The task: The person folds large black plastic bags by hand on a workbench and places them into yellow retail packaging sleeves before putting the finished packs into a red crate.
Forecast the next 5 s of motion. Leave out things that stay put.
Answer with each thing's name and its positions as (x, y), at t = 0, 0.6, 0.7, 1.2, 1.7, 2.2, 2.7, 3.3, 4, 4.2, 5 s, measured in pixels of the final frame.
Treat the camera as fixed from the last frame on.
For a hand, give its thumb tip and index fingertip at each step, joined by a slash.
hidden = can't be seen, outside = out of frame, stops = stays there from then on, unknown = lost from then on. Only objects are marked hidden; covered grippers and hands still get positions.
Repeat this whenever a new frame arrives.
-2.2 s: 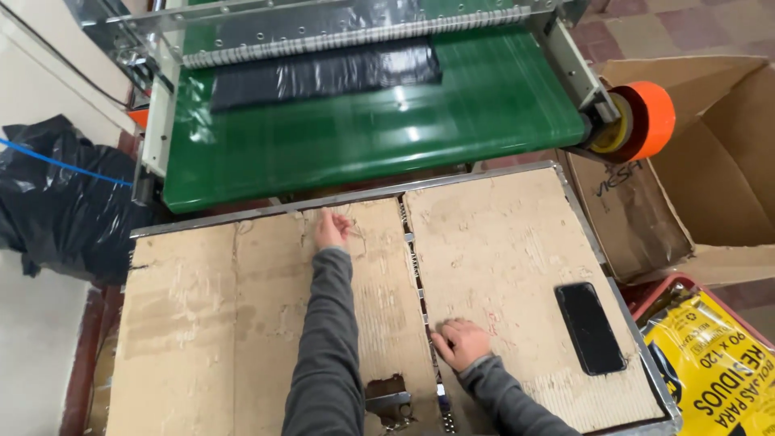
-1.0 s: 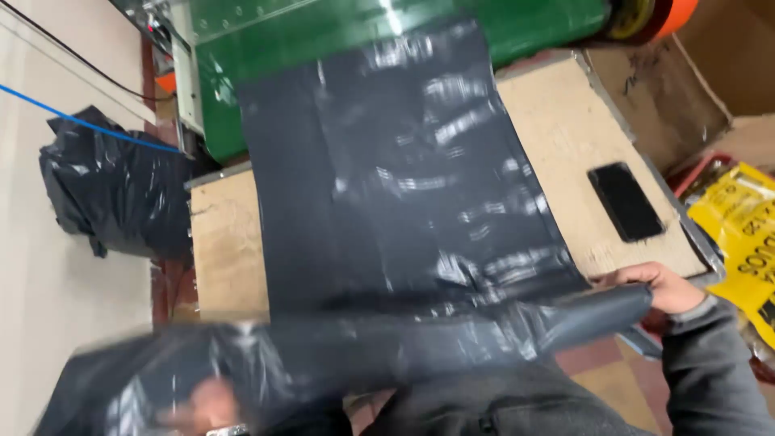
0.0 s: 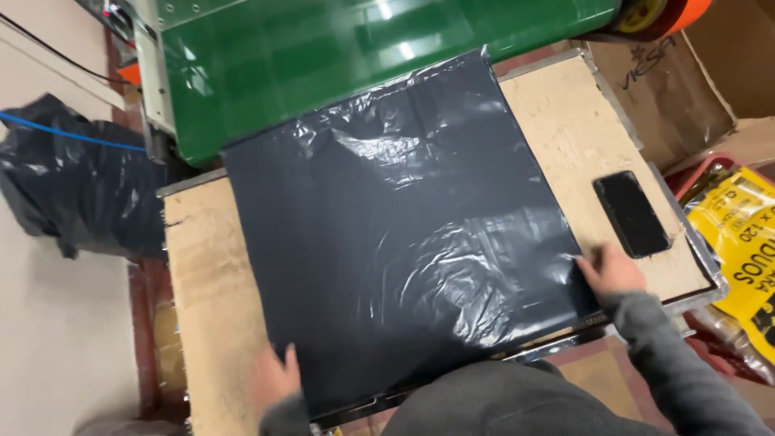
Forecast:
black plastic bag: (406, 230) (414, 211) (415, 206) (433, 225) (451, 215) (445, 256) (459, 281) (485, 322) (501, 257) (491, 236) (494, 245)
left hand: (300, 338)/(283, 338) (401, 158)/(395, 144) (343, 150)/(355, 144) (263, 223)/(264, 227) (272, 240)/(270, 236) (401, 282)/(390, 263) (379, 375)/(357, 333) (431, 281)/(440, 315) (459, 250)/(444, 239) (410, 357)/(399, 347) outside
right hand: (576, 254)/(594, 249) (493, 73)/(502, 72) (497, 72)/(499, 62) (548, 154)/(540, 152) (591, 150)/(593, 145) (484, 258)/(482, 232) (481, 299)/(485, 256) (500, 367)/(483, 357) (535, 231)/(529, 205) (510, 221)/(504, 205) (536, 235)/(529, 225)

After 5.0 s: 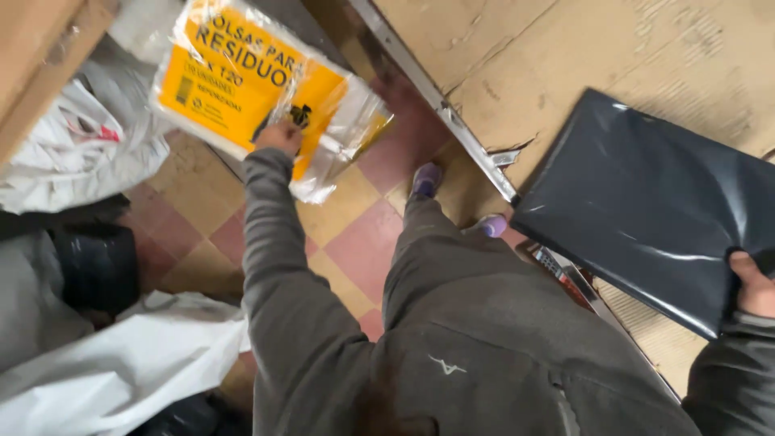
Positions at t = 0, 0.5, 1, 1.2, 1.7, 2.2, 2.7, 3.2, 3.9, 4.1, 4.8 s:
black plastic bag: (654, 206) (587, 189) (562, 233) (560, 217) (597, 149) (535, 147) (540, 194) hidden hidden hidden hidden
yellow packaging sleeve: (254, 87) outside outside outside outside outside (672, 130) outside outside outside hidden
red plastic crate of yellow packs: (682, 422) (682, 422) (682, 422) (682, 422) (682, 422) (682, 422) (682, 422) (682, 422) (682, 422) (682, 422) (615, 425)
left hand: (297, 131)/(296, 129) outside (548, 87)/(551, 81) (540, 80)/(542, 70) (485, 88)/(486, 70) (504, 46)/(508, 29) (471, 141)/(510, 135) (696, 345)/(710, 358) outside outside outside
right hand: (730, 253)/(740, 242) (654, 234)/(662, 213) (617, 278)/(618, 262) (613, 259)/(610, 245) (614, 207)/(621, 196) (653, 107)/(654, 105) (604, 225)/(607, 222) (749, 419)/outside outside outside outside

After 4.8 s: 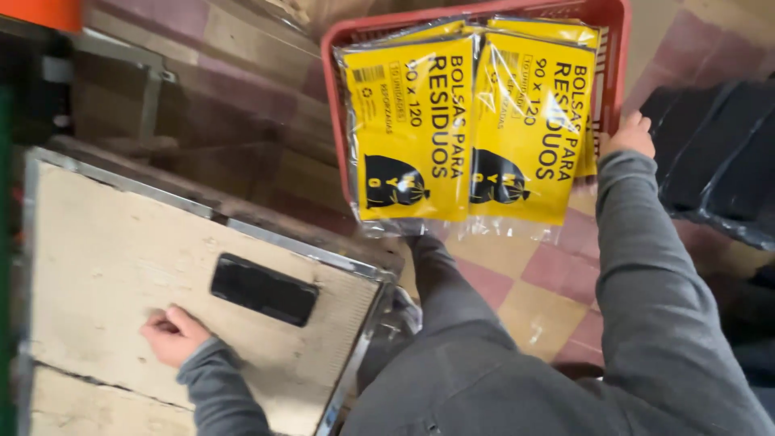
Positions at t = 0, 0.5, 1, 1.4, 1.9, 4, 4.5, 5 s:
red plastic crate of yellow packs: (475, 115) (495, 123) (543, 129) (413, 100) stops
large open cardboard box: outside outside outside outside outside (150, 242) stops
left hand: (170, 307)/(166, 316) (148, 333)/(148, 340) (154, 351)/(154, 359) (157, 362)/(162, 361) (145, 428)/outside unknown
right hand: (601, 140)/(627, 125) (602, 189)/(619, 186) (583, 237)/(597, 223) (308, 76)/(301, 11) (275, 17)/(287, 1) unknown

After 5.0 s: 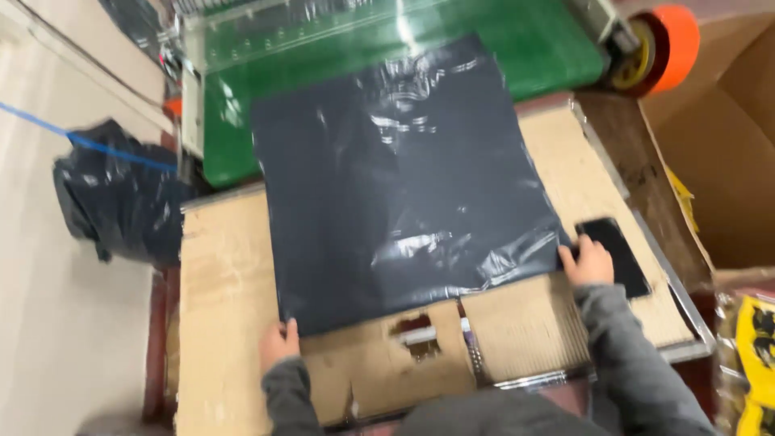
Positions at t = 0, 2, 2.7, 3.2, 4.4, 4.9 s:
black plastic bag: (406, 188) (447, 247) (448, 268) (455, 282) (509, 292) hidden
left hand: (294, 325)/(286, 336) (291, 227)/(289, 222) (412, 256)/(397, 228) (362, 384)/(356, 351) (479, 267)/(457, 259) outside
right hand: (561, 254)/(579, 253) (582, 159)/(580, 152) (434, 256)/(439, 223) (446, 356)/(440, 311) (582, 268)/(591, 253) unknown

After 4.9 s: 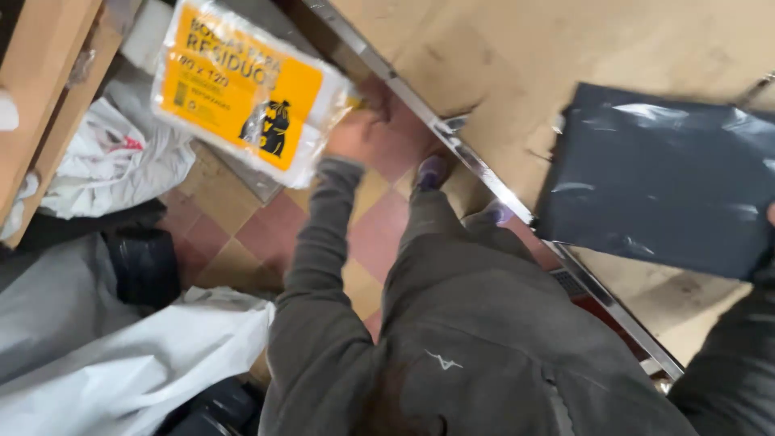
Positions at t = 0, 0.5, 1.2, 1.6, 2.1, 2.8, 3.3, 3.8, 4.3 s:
black plastic bag: hidden hidden (618, 207) (594, 216) (631, 143) (513, 120) (502, 171) hidden hidden
yellow packaging sleeve: (248, 91) (255, 85) outside outside outside outside (611, 73) outside outside
left hand: (389, 126)/(388, 117) (312, 128)/(308, 125) outside (554, 51)/(560, 39) (484, 82)/(486, 68) (465, 22)/(482, 5) (429, 137)/(456, 129) (685, 306)/(737, 333) (696, 63)/(697, 60)

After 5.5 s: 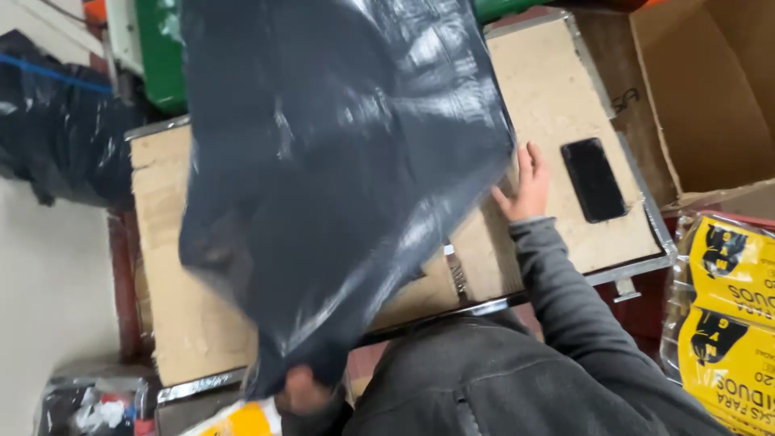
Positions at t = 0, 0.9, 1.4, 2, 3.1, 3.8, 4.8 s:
black plastic bag: (339, 170) (370, 135) (381, 180) (387, 143) (410, 180) (427, 197) (433, 225)
left hand: (310, 346)/(301, 334) (245, 243)/(224, 254) (288, 268)/(263, 267) (377, 145)/(360, 119) (253, 172)/(244, 172) (274, 248)/(268, 239) (348, 322)/(335, 288)
right hand: (499, 192)/(520, 156) (527, 174)/(534, 179) (522, 246)/(531, 233) (465, 23)/(479, 2) (538, 83)/(533, 79) (562, 158)/(563, 151) (464, 239)/(469, 204)

